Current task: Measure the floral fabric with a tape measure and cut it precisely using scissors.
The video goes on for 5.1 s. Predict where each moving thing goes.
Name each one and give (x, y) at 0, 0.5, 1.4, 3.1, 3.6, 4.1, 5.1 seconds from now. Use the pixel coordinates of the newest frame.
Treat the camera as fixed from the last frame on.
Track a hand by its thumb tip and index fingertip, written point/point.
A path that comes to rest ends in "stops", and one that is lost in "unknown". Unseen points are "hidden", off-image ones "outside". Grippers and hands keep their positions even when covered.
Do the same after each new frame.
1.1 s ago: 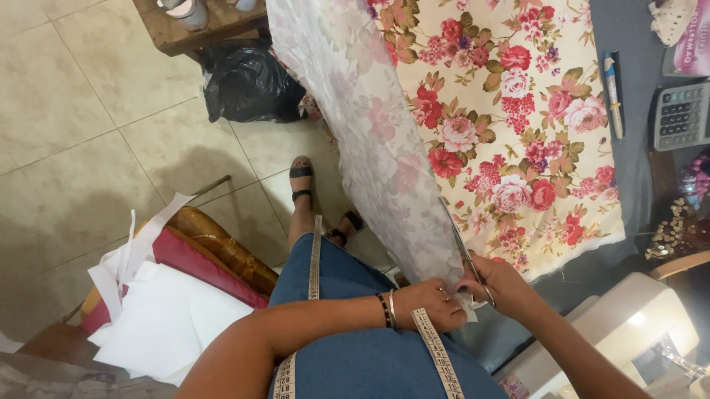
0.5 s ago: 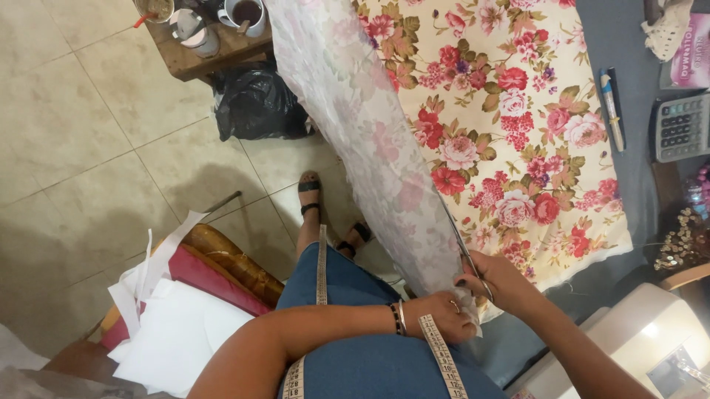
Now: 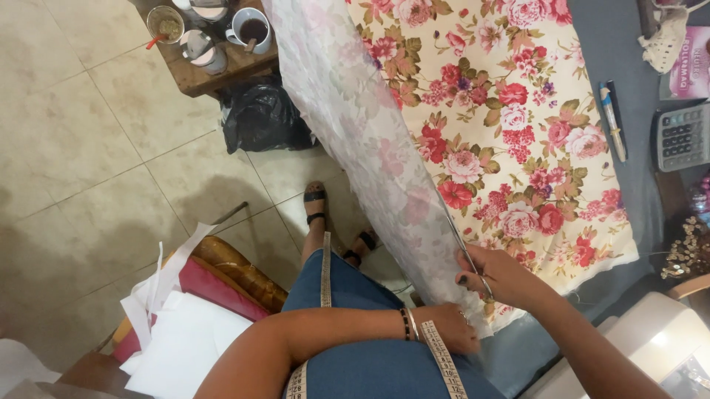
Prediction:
metal scissors: (464, 248) (457, 236) (449, 227) (425, 180) (430, 185) (425, 169) (417, 151)
floral fabric with pale reverse side showing: (368, 144) (368, 138) (352, 104) (345, 107) (345, 111) (331, 73) (337, 28)
left hand: (471, 338)/(460, 342) (461, 345)/(470, 359) (427, 290)/(433, 289) (430, 252)/(442, 267) (423, 271)/(426, 276) (413, 225)/(428, 232) (360, 140)/(389, 141)
right hand: (453, 273)/(473, 278) (450, 266)/(469, 268) (443, 250)/(462, 253) (415, 205)/(437, 207) (414, 202)/(438, 202) (416, 192)/(440, 198) (402, 177)/(426, 175)

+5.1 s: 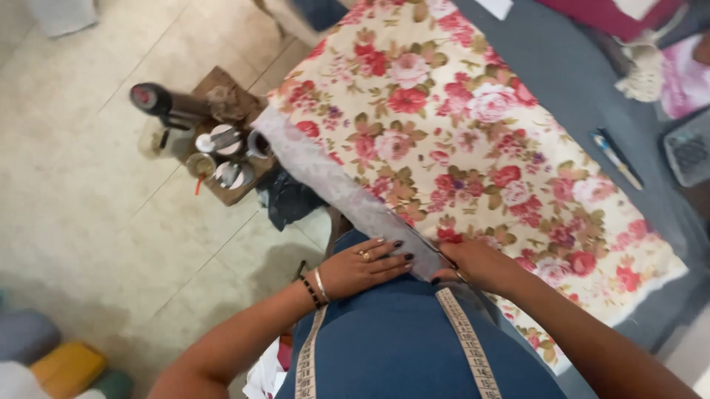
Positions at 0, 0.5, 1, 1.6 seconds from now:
metal scissors: (435, 250) (412, 236) (405, 226) (399, 217)
floral fabric with pale reverse side showing: (338, 188) (323, 188) (321, 191) (317, 187)
right hand: (429, 282)/(449, 267) (408, 270)/(431, 253) (401, 257)/(418, 243) (393, 241)/(411, 234)

